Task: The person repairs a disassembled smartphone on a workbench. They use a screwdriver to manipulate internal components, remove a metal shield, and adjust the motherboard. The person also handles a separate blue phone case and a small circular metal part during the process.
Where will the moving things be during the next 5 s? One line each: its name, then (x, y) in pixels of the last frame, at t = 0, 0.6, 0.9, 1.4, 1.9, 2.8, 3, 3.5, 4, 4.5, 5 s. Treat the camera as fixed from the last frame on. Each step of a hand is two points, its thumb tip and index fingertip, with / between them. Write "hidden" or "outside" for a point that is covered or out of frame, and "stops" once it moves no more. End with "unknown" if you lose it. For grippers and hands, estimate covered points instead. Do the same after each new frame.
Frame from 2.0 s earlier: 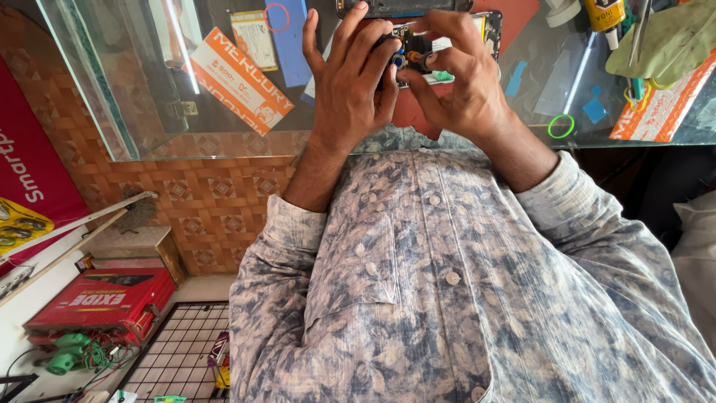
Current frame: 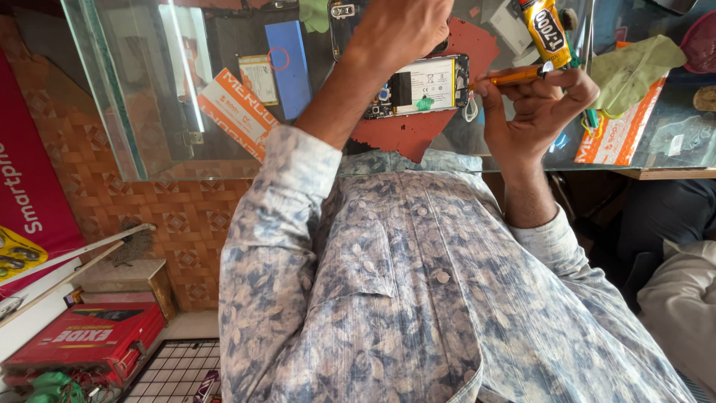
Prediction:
orange precision screwdriver: (512, 76) (429, 121) (424, 135) (413, 135) (415, 115) (419, 111) (423, 126) (403, 130) (380, 80) stops
left hand: (435, 14)/(429, 12) (372, 127)/(340, 108) (377, 136)/(340, 120) (377, 134)/(348, 123) (372, 132)/(337, 121) (376, 134)/(339, 126) (375, 133)/(336, 124) (371, 128)/(338, 119) (361, 95)/(342, 72) (356, 99)/(345, 78) (367, 103)/(336, 67)
right hand: (487, 84)/(549, 81) (414, 130)/(462, 130) (408, 141)/(459, 139) (403, 137)/(443, 146) (408, 122)/(451, 107) (409, 122)/(459, 96) (406, 135)/(455, 130) (399, 131)/(428, 135) (384, 88)/(390, 77) (384, 87)/(391, 75) (365, 98)/(383, 79)

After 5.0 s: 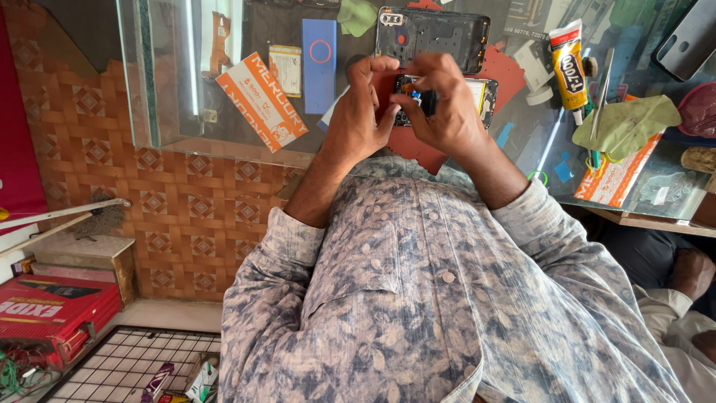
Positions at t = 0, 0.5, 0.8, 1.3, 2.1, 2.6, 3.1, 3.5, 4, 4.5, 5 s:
orange precision screwdriver: (414, 82) (418, 81) (414, 79) (409, 80) (418, 83) (441, 75) (506, 72) (514, 80) (545, 84) (555, 89) (555, 89)
left hand: (396, 105)/(377, 65) (400, 105)/(375, 60) (400, 105)/(376, 59) (397, 104)/(383, 59) (404, 110)/(379, 62) (393, 92)/(379, 63) (405, 92)/(414, 73) (407, 101)/(417, 79) (400, 48)/(411, 34) (416, 20)/(419, 15) (406, 23)/(420, 13)
right hand: (400, 99)/(425, 82) (400, 89)/(433, 77) (403, 92)/(433, 69) (395, 95)/(424, 74) (401, 85)/(426, 80) (425, 82)/(466, 72) (477, 76)/(536, 67) (486, 82)/(544, 80) (518, 84)/(588, 82) (527, 92)/(604, 89) (529, 88)/(602, 87)

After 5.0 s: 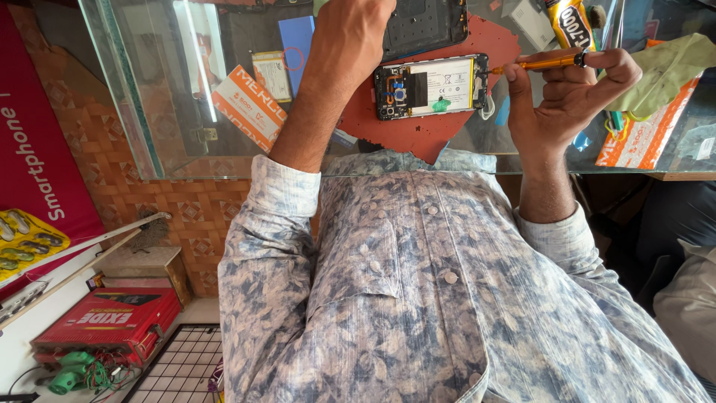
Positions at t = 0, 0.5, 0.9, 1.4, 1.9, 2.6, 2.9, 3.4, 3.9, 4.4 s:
orange precision screwdriver: (541, 64) (535, 67) (498, 99) (458, 142) (439, 147) (433, 127) (415, 59) (413, 62) (411, 65) (409, 57)
right hand: (513, 66)/(593, 56) (508, 68)/(584, 61) (480, 100)/(548, 95) (439, 145)/(496, 149) (421, 151)/(475, 154) (424, 125)/(449, 123) (419, 65)/(440, 51) (418, 68)/(435, 55) (394, 69)/(428, 52) (400, 59)/(423, 47)

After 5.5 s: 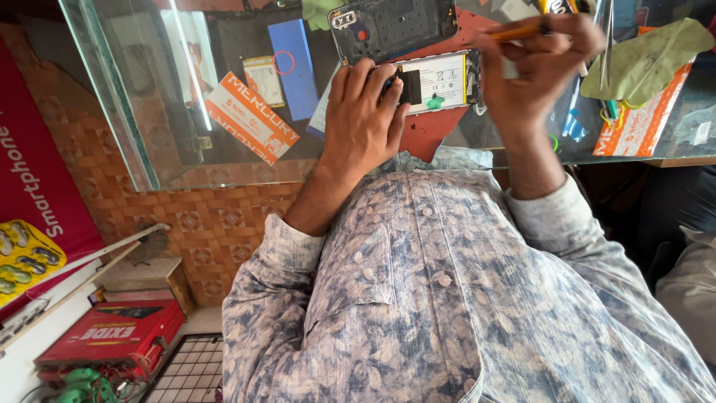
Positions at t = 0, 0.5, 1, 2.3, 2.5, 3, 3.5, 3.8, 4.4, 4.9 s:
orange precision screwdriver: (516, 31) (554, 77) (545, 79) (441, 146) (423, 145) (382, 91) (378, 107) (377, 110) stops
left hand: (403, 106)/(395, 81) (408, 21)/(400, 16) (415, 9)/(409, 3) (394, 146)/(359, 131) (390, 142)/(357, 132) (363, 114)/(341, 91) (362, 133)/(348, 103) (363, 132)/(347, 103) (369, 97)/(352, 63) (379, 89)/(358, 58)
right hand: (482, 39)/(555, 23) (526, 78)/(591, 74) (517, 83)/(584, 72) (423, 153)/(477, 146) (413, 150)/(437, 143) (388, 93)/(392, 80) (385, 113)/(389, 100) (389, 111)/(390, 101) (380, 118)/(384, 102) (374, 121)/(381, 104)

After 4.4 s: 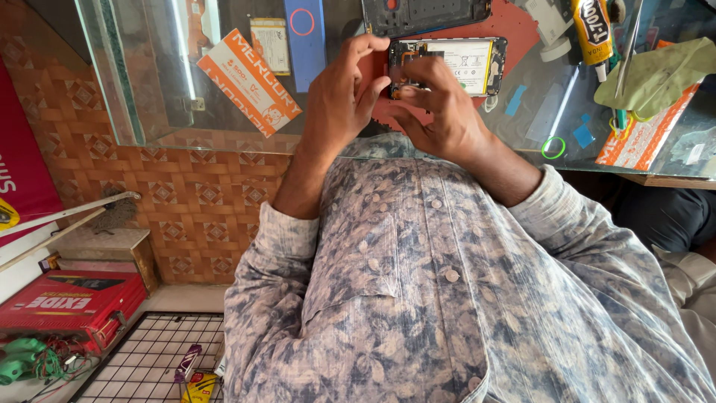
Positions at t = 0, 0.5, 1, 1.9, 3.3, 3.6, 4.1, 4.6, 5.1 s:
orange precision screwdriver: (396, 92) (395, 94) (401, 93) (400, 93) (559, 72) (557, 79) (510, 124) (478, 138) (454, 110)
left hand: (388, 81)/(375, 42) (402, 73)/(384, 37) (403, 78)/(386, 37) (398, 76)/(380, 35) (399, 15)/(389, 27) (401, 15)/(400, 13) (397, 118)/(368, 98) (421, 133)/(394, 109) (407, 118)/(384, 98)
right hand: (399, 104)/(411, 87) (392, 107)/(409, 88) (394, 108)/(407, 90) (391, 104)/(407, 89) (533, 72)/(609, 66) (531, 81)/(604, 79) (476, 133)/(556, 126) (453, 148)/(527, 140) (420, 156)/(437, 142)

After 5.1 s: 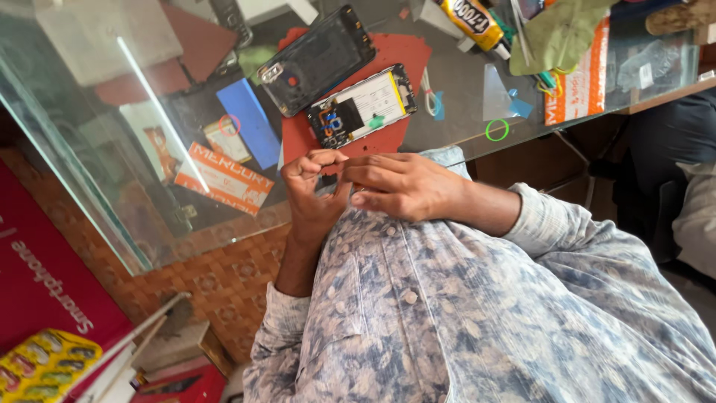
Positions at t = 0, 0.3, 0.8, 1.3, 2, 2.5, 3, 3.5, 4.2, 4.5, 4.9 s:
orange precision screwdriver: (364, 159) (350, 150) (330, 136) hidden hidden hidden hidden hidden (363, 84) (382, 32) (399, 29)
dark phone back cover: (317, 60) (317, 60) (317, 60) (317, 60) (317, 60) (317, 60) (317, 60) (317, 60) (317, 60) (326, 69) (336, 62)
left hand: (350, 170)/(317, 166) (336, 157)/(306, 153) (326, 158)/(304, 140) (334, 157)/(306, 140) (347, 149)/(300, 123) (355, 150)/(298, 122) (354, 149)/(302, 125) (342, 151)/(312, 121) (286, 130)/(270, 118) (289, 94)/(260, 72) (288, 90)/(283, 81)
right hand: (359, 205)/(356, 194) (356, 166)/(344, 154) (347, 137)/(337, 129) (341, 148)/(333, 140) (336, 160)/(328, 142) (336, 162)/(319, 140) (332, 166)/(321, 148) (336, 164)/(329, 152) (367, 96)/(368, 67) (371, 41)/(380, 23) (393, 38)/(397, 25)

